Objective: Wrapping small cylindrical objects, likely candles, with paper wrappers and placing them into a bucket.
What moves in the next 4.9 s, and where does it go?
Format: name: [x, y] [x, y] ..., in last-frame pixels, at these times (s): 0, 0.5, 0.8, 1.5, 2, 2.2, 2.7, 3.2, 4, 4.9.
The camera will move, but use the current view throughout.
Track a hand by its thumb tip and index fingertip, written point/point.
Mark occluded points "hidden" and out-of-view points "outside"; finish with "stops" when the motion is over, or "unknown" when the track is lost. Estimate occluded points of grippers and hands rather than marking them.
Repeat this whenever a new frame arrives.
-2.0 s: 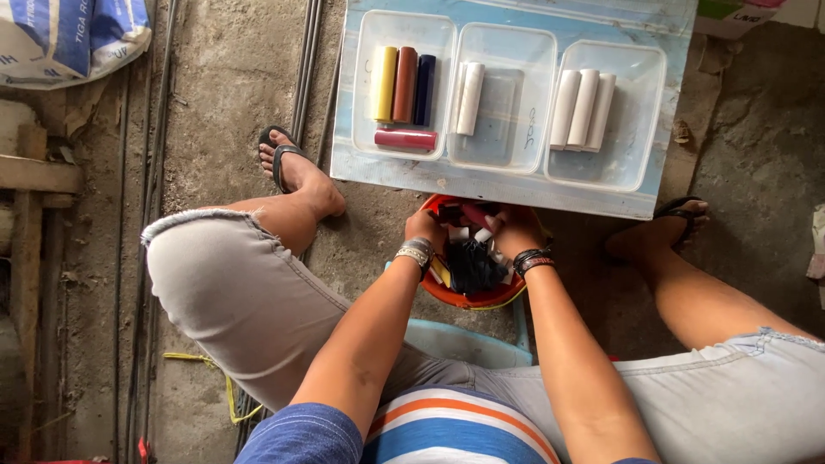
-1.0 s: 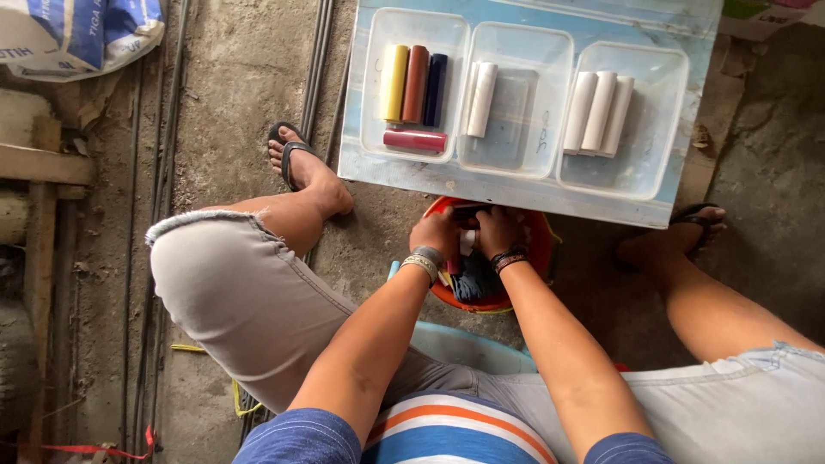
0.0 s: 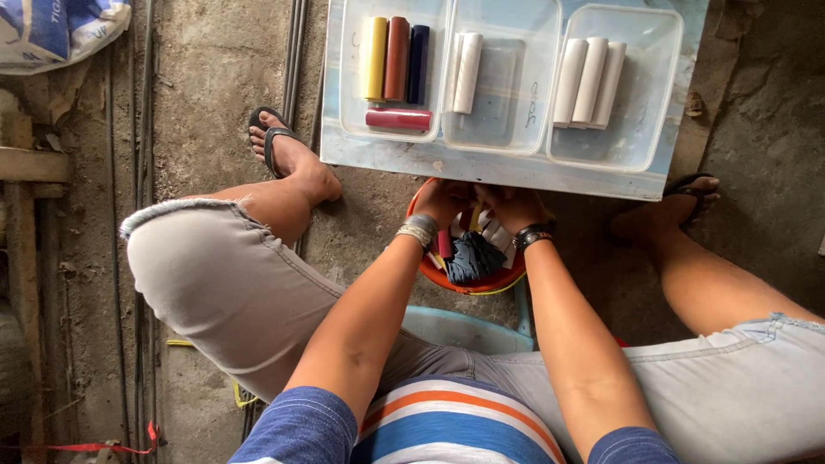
yellow tube piece: [476, 215] [476, 208] [473, 199] [491, 202] hidden hidden hidden hidden hidden hidden
left hand: [464, 208]/[468, 203] [457, 209]/[450, 203] [448, 218]/[432, 212] [446, 214]/[434, 206] [449, 216]/[434, 210] [448, 212]/[436, 208] [442, 213]/[434, 208] [446, 213]/[434, 209] [437, 213]/[432, 209] [438, 220]/[435, 208]
right hand: [473, 188]/[485, 204] [482, 194]/[484, 206] [482, 190]/[486, 203] [517, 203]/[516, 200] [476, 190]/[479, 178] [478, 190]/[484, 182] [494, 208]/[495, 208] [509, 197]/[502, 189] [460, 201]/[465, 204] [477, 197]/[487, 187]

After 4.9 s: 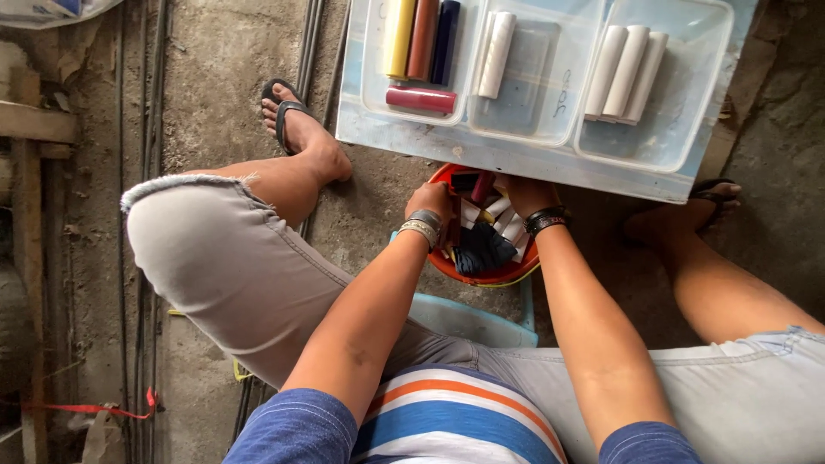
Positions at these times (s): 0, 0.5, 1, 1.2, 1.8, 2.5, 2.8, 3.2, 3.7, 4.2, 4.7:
dark blue-gray cloth: [482, 249] [482, 249] [482, 249] [482, 249] [495, 244] [487, 228] [489, 230] [488, 233] [528, 247] [547, 268] [543, 241]
maroon tube piece: [452, 229] [457, 223] [456, 225] [457, 228] [455, 242] [453, 246] [455, 248] [456, 246] [467, 248] [488, 248] [502, 242]
left hand: [448, 209]/[446, 196] [446, 201]/[443, 197] [442, 198]/[444, 194] [447, 200]/[447, 195] [453, 205]/[452, 207] [457, 212]/[452, 211] [457, 218]/[454, 214] [469, 222]/[465, 219] [508, 209]/[504, 202] [522, 211]/[520, 190] [531, 215]/[539, 190]
right hand: [490, 189]/[501, 179] [470, 203]/[472, 193] [481, 223]/[479, 226] [476, 259]/[489, 245] [507, 226]/[507, 219] [486, 236]/[499, 214] [494, 232]/[499, 217] [503, 216]/[502, 213] [536, 222]/[550, 216] [572, 239]/[579, 223] [538, 238]/[547, 219]

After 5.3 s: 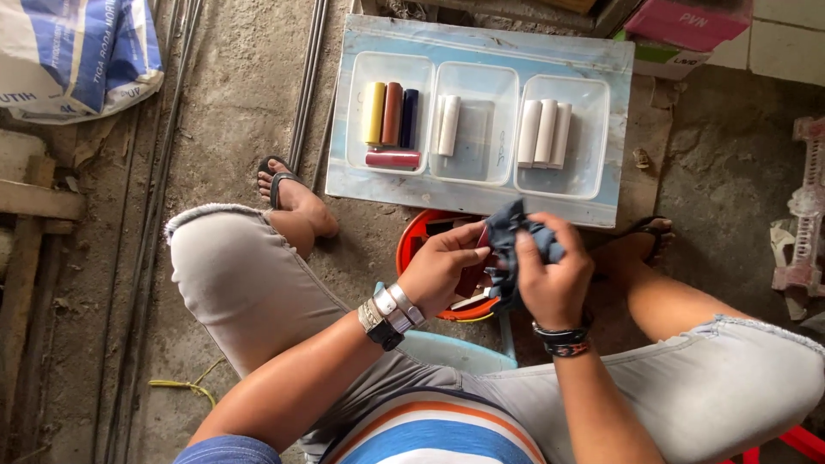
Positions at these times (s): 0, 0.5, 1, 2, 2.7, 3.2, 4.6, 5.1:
dark blue-gray cloth: [518, 245] [496, 252] [498, 251] [518, 253] [503, 257] [512, 250] [504, 252] [490, 259]
maroon tube piece: [474, 263] [470, 263] [476, 270] [485, 262] [465, 279] [472, 277] [469, 277] [460, 276]
left hand: [495, 251]/[500, 222] [473, 238]/[487, 253] [481, 243]/[484, 268] [486, 250]/[499, 246] [480, 245]/[494, 234] [486, 248]/[497, 236] [480, 246]/[490, 241] [471, 234]/[480, 233]
right hand: [525, 232]/[532, 218] [471, 258]/[481, 240] [485, 243]/[486, 235] [522, 227]/[522, 225] [484, 257]/[487, 247] [500, 245]/[502, 236] [489, 244]/[495, 238] [476, 255]/[477, 246]

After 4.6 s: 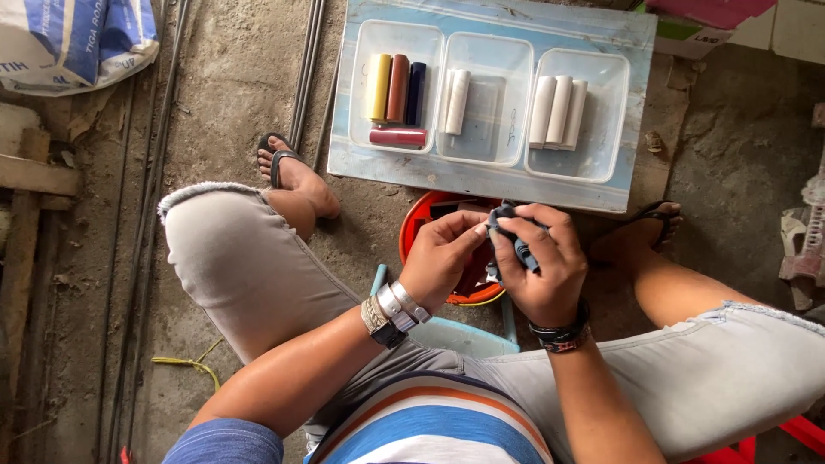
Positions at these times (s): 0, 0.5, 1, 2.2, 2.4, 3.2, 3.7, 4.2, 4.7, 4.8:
dark blue-gray cloth: [513, 237] [498, 244] [478, 284] [483, 274] [487, 265] [517, 242] [507, 243] [509, 245] [489, 263] [489, 265]
maroon tube piece: [474, 262] [466, 261] [469, 229] [473, 230] [475, 235] [473, 264] [469, 261] [477, 248] [473, 230] [473, 230]
left hand: [487, 230]/[497, 225] [478, 218]/[487, 216] [466, 212]/[474, 211] [474, 216]/[484, 195] [478, 223]/[486, 201] [487, 224]/[502, 216] [482, 217]/[498, 205] [493, 201]/[506, 186] [479, 203]/[486, 183] [478, 202]/[484, 184]
right hand: [498, 229]/[504, 222] [484, 240]/[484, 231] [453, 271]/[456, 263] [458, 269]/[459, 257] [464, 259]/[465, 248] [501, 224]/[507, 219] [491, 228]/[495, 223] [487, 230]/[496, 224] [463, 254]/[469, 244] [464, 256]/[468, 246]

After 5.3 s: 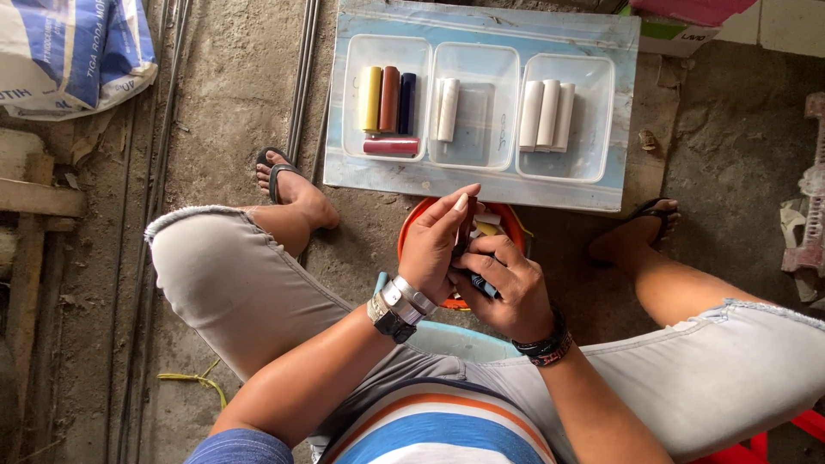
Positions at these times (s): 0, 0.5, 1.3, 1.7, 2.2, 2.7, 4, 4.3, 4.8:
dark blue-gray cloth: [478, 280] [481, 284] [490, 265] [500, 255] [521, 243] [511, 246] [477, 292] [481, 288] [495, 265]
maroon tube piece: [464, 229] [463, 228] [471, 240] [471, 260] [476, 265] [471, 264] [468, 234] [468, 234] [473, 247]
left hand: [464, 202]/[470, 187] [465, 198]/[477, 182] [472, 209]/[487, 196] [485, 211]/[502, 206] [492, 222]/[506, 218] [489, 220]/[504, 213] [465, 204]/[480, 192] [468, 208]/[480, 195] [478, 217]/[488, 203]
right hand: [450, 271]/[453, 262] [454, 277]/[452, 271] [471, 264]/[468, 253] [483, 250]/[485, 241] [503, 233]/[510, 226] [491, 236]/[497, 229] [449, 286]/[447, 274] [458, 278]/[454, 269] [475, 249]/[475, 242]

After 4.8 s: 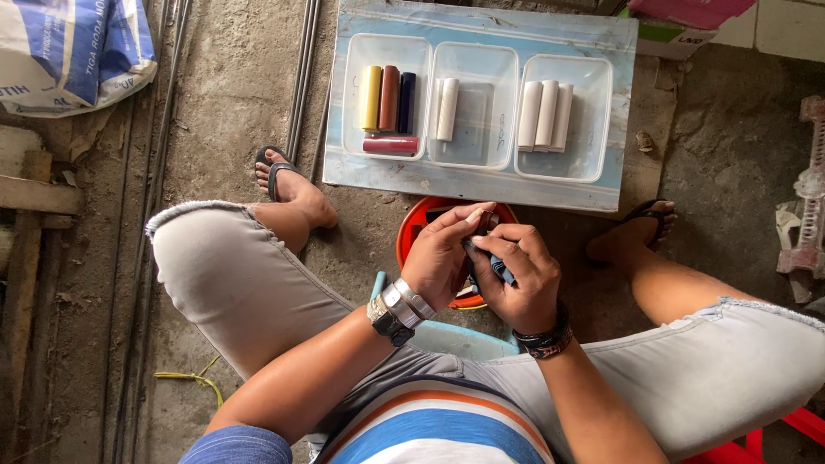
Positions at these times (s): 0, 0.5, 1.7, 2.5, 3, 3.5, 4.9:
dark blue-gray cloth: [494, 263] [501, 254] [482, 270] [481, 286] [495, 277] [504, 256] [470, 293]
maroon tube piece: [472, 245] [470, 260] [462, 243] [456, 227] [465, 239] [470, 258] [461, 225]
left hand: [477, 215]/[487, 202] [477, 220]/[494, 206] [476, 208]/[476, 191] [459, 196]/[465, 184] [467, 204]/[477, 192] [479, 210]/[489, 200] [461, 201]/[463, 182]
right hand: [474, 247]/[474, 239] [488, 227]/[493, 222] [456, 256]/[459, 250] [454, 277]/[454, 269] [469, 260]/[468, 252] [484, 239]/[484, 230] [461, 267]/[468, 257]

